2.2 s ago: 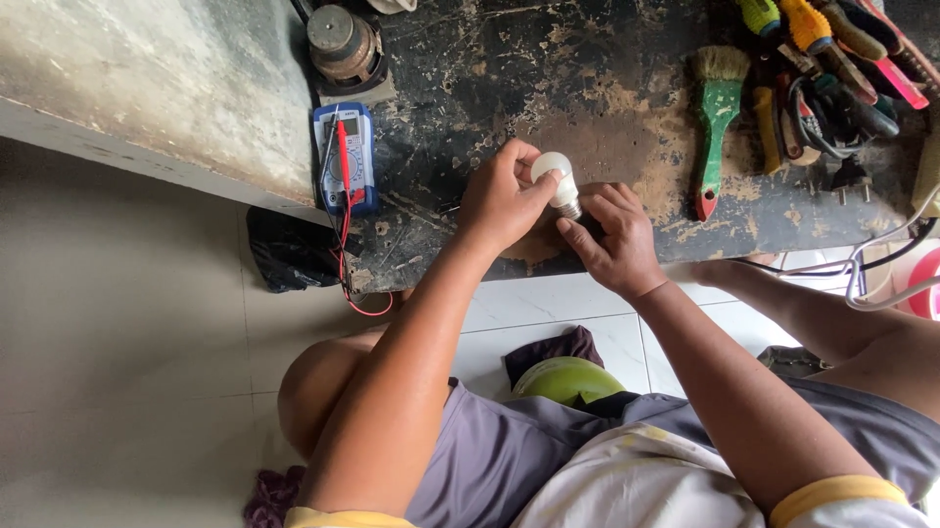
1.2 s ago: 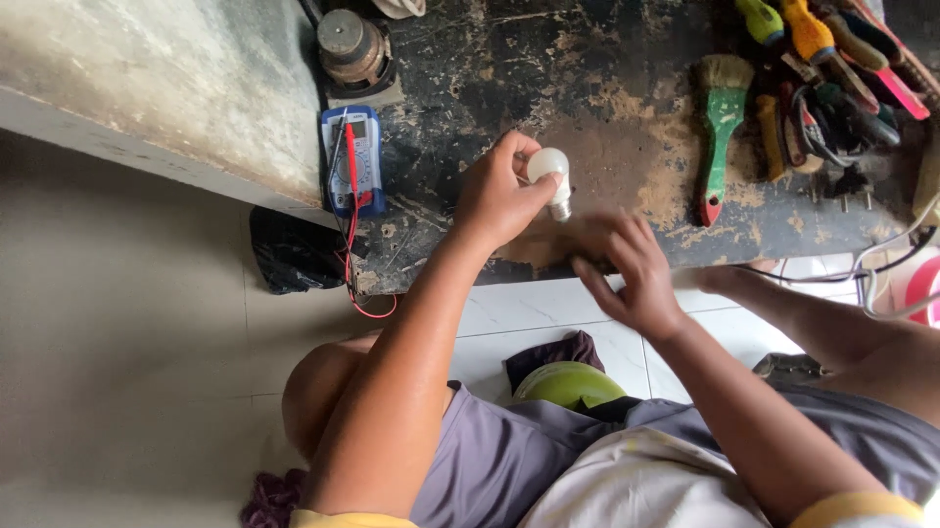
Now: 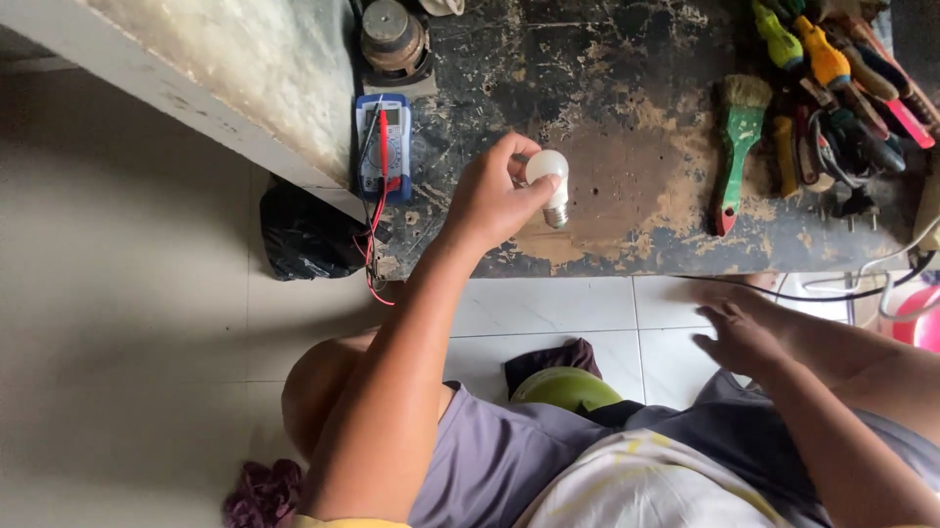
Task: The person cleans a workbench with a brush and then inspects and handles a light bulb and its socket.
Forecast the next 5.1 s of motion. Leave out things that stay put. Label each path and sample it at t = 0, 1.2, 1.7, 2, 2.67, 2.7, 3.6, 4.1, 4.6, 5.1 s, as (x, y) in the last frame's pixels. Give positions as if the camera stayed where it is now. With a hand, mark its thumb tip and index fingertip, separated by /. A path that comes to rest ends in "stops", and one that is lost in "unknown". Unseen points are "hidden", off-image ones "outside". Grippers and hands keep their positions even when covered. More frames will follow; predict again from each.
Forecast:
white light bulb dome: (546, 167) (532, 177) (536, 180) (539, 182) (544, 187) (546, 188) (592, 209) (611, 194) (583, 160) (553, 165)
light bulb body with screw base: (555, 207) (538, 216) hidden hidden hidden hidden (629, 238) (618, 206) (609, 181) (612, 167)
left hand: (552, 181)/(541, 162) (542, 193)/(529, 166) (538, 203)/(535, 162) (536, 205)/(538, 164) (542, 209)/(541, 172) (546, 210)/(544, 173) (623, 221)/(598, 205) (645, 185)/(609, 200) (580, 121)/(588, 161) (562, 140)/(562, 152)
right hand: (692, 339)/(697, 310) (671, 319)/(693, 258) (669, 316)/(691, 257) (669, 314)/(690, 259) (669, 311)/(691, 257) (666, 310)/(685, 258) (594, 238)/(607, 226) (610, 219)/(609, 215) (583, 209)/(596, 175) (583, 188)/(586, 144)

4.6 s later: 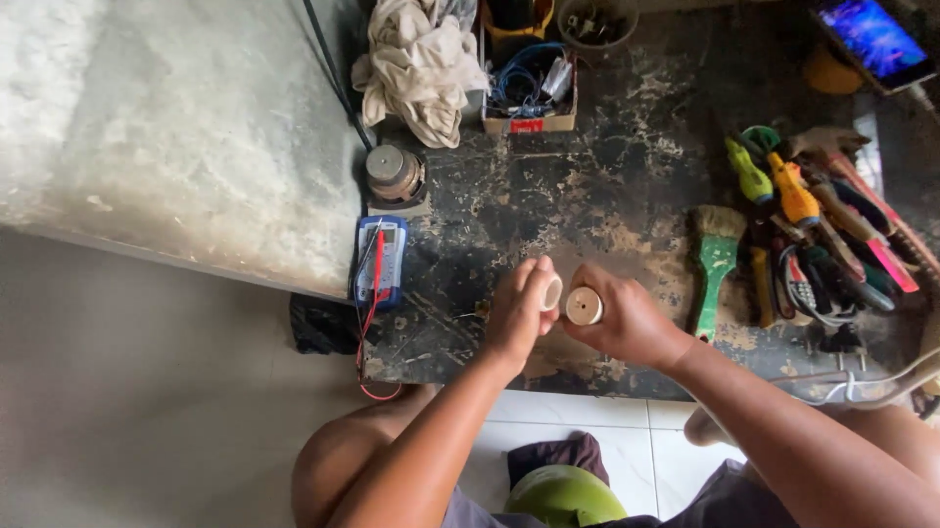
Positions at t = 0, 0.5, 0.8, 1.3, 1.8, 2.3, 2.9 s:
white light bulb dome: (551, 292) (530, 288) (523, 286) (514, 283) (509, 273) (505, 272) (519, 268)
light bulb body with screw base: (585, 305) (582, 297) (584, 287) (579, 297) (574, 298) (572, 295) (563, 270)
left hand: (544, 259)/(558, 291) (536, 268)/(541, 274) (532, 268)/(528, 270) (529, 275)/(515, 270) (526, 267)/(512, 263) (523, 267)/(509, 259) (523, 269)/(515, 253)
right hand: (559, 330)/(572, 299) (555, 314)/(557, 275) (560, 301)/(562, 268) (565, 312)/(557, 276) (574, 318)/(567, 284) (580, 315)/(571, 285) (568, 293)/(564, 259)

